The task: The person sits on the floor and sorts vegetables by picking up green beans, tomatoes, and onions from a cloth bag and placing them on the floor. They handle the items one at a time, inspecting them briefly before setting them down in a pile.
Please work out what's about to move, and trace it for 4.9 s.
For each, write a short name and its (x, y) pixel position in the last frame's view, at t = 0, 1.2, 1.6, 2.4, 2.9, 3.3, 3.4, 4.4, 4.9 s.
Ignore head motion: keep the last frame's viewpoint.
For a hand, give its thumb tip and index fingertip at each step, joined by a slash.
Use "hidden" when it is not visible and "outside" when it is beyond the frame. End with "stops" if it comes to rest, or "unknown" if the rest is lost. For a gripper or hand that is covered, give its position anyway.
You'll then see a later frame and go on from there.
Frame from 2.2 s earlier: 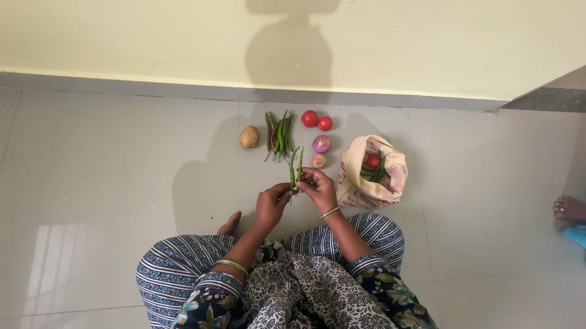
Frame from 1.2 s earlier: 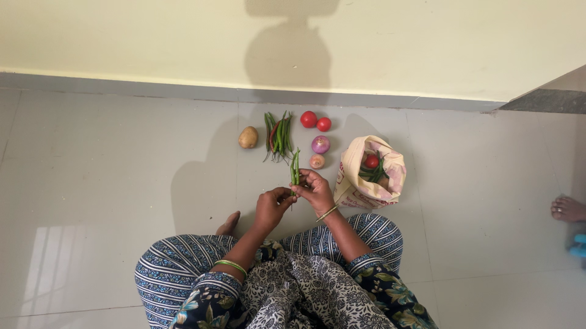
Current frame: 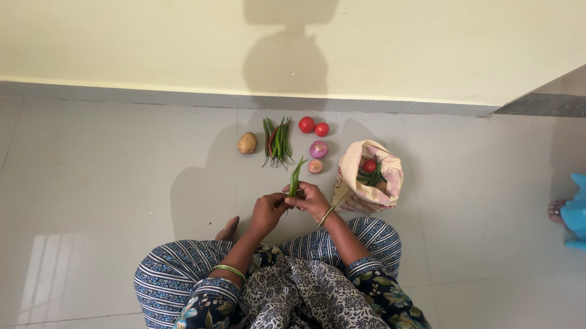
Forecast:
pair of green chilies: (295, 180) (300, 191) (305, 195) (304, 191) (290, 177) (290, 177) (298, 183) (303, 188) (298, 184)
left hand: (290, 203)/(290, 201) (293, 214)/(293, 212) (296, 219)/(296, 218) (296, 214)/(295, 212) (290, 199)/(290, 197) (289, 200)/(289, 198) (291, 208)/(288, 206) stops
right hand: (287, 201)/(285, 192) (292, 197)/(293, 193) (324, 171)/(326, 170) (301, 189)/(302, 185) (333, 169)/(335, 165) (289, 198)/(288, 191) (288, 199)/(290, 193) (296, 188)/(300, 185) (330, 167)/(331, 166)

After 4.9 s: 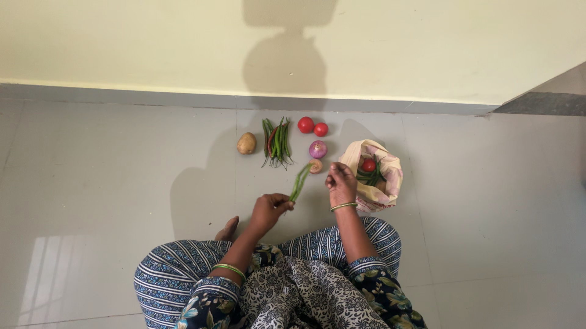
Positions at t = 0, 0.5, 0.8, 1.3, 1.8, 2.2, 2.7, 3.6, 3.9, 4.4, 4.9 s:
pair of green chilies: (299, 184) (300, 187) (305, 193) (283, 175) (301, 192) (301, 189) (296, 187) (282, 174) (298, 186) (300, 193) (297, 186)
left hand: (291, 204)/(291, 203) (292, 210)/(291, 207) (295, 213)/(295, 210) (284, 195)/(284, 193) (295, 213)/(294, 212) (294, 211)/(295, 209) (293, 213)/(293, 212) (284, 195)/(286, 196) (292, 212)/(293, 212) (294, 216)/(294, 215) (293, 211)/(295, 210)
right hand: (331, 167)/(332, 166) (292, 193)/(293, 190) (314, 175)/(315, 173) (290, 194)/(287, 187) (297, 188)/(297, 184) (321, 170)/(320, 163) (289, 199)/(287, 194) (301, 183)/(298, 178) (288, 200)/(290, 195) (331, 166)/(330, 165) (289, 197)/(290, 195)

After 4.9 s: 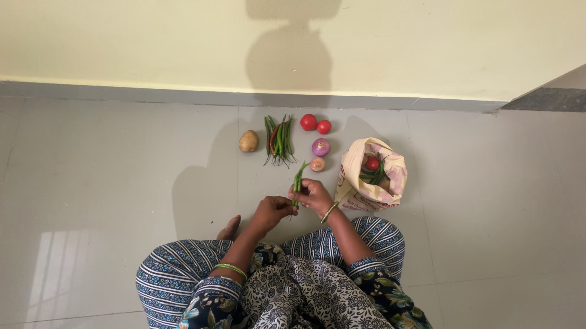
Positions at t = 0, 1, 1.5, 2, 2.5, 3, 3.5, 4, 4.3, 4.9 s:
pair of green chilies: (298, 184) (297, 181) (304, 191) (277, 149) (276, 129) (275, 132) stops
left hand: (294, 209)/(296, 208) (294, 207)/(294, 206) (296, 212)/(295, 212) (281, 171)/(282, 171) (279, 146)/(275, 147) (279, 152)/(271, 146) (274, 167)/(270, 157) (268, 167)/(265, 157) (274, 163)/(272, 153) (275, 164)/(269, 152)
right hand: (289, 195)/(291, 193) (291, 192)/(292, 189) (319, 169)/(320, 166) (331, 165)/(332, 163) (324, 165)/(325, 161) (320, 167)/(320, 163) (318, 172)/(319, 168) (329, 173)/(329, 167) (368, 167)/(370, 163) (370, 176)/(375, 151)

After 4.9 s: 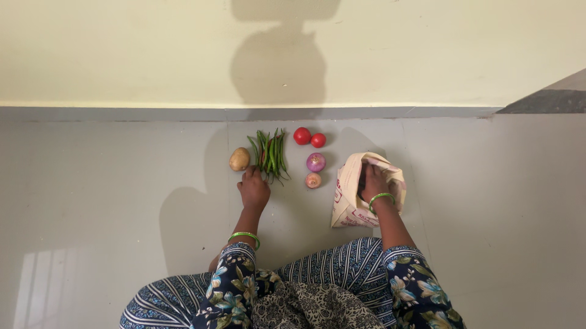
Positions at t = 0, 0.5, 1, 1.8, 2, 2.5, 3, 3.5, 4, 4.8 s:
pair of green chilies: (258, 152) (261, 151) (257, 149) (252, 162) stops
red tomato: hidden hidden hidden (289, 219) (285, 223) (282, 215) (284, 219) (271, 209) (285, 219) (286, 221)
left hand: (265, 183)/(258, 170) (260, 183)/(257, 173) (260, 183)/(257, 163) (282, 225)/(272, 210) (288, 224)/(281, 214) (283, 219)/(278, 206) (284, 221)/(283, 209) (274, 214)/(268, 200) (287, 224)/(284, 209) (289, 227)/(284, 209)
right hand: (364, 188)/(368, 162) (366, 186)/(369, 167) (368, 190)/(373, 173) (286, 226)/(289, 203) (286, 232)/(283, 209) (280, 229)/(284, 198) (278, 236)/(278, 204) (279, 234)/(282, 199) stops

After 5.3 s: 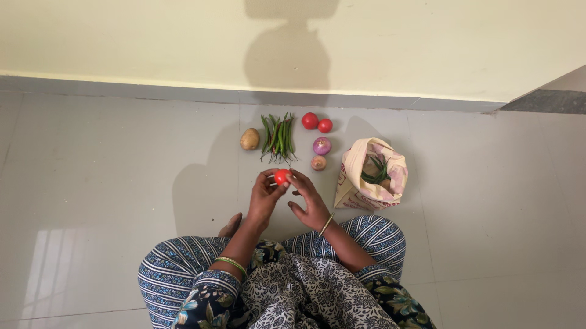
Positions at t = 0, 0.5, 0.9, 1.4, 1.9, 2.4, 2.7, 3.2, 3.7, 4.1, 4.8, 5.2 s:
red tomato: (283, 177) (291, 180) (283, 176) (289, 178) (294, 187) (278, 176) (287, 184) (279, 176) (291, 182) (284, 177) (279, 176) (290, 181)
left hand: (286, 184)/(279, 172) (294, 189)/(287, 175) (287, 183)/(277, 174) (290, 186)/(282, 175) (295, 192)/(291, 181) (277, 179)/(271, 170) (291, 189)/(286, 174) (282, 181)/(273, 170) (290, 188)/(283, 174) (284, 183)/(283, 172) (278, 178)/(275, 170) (285, 183)/(285, 175)

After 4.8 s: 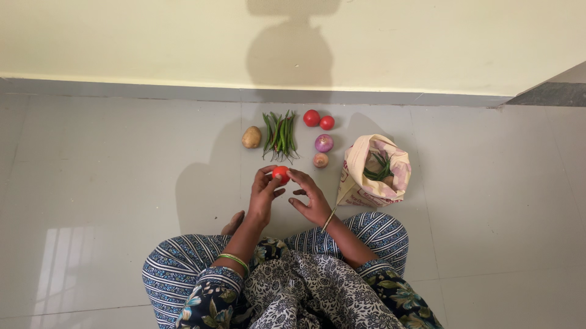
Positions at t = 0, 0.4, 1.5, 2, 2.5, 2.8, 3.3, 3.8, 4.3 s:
red tomato: (280, 175) (291, 180) (281, 174) (294, 186) (281, 174) (291, 184) (285, 176) (287, 178) (292, 178)
left hand: (278, 176)/(276, 168) (286, 181)/(285, 173) (277, 174)/(273, 168) (298, 191)/(293, 176) (284, 180)/(276, 169) (294, 192)/(287, 174) (287, 182)/(276, 165) (287, 182)/(285, 175) (288, 182)/(284, 169)

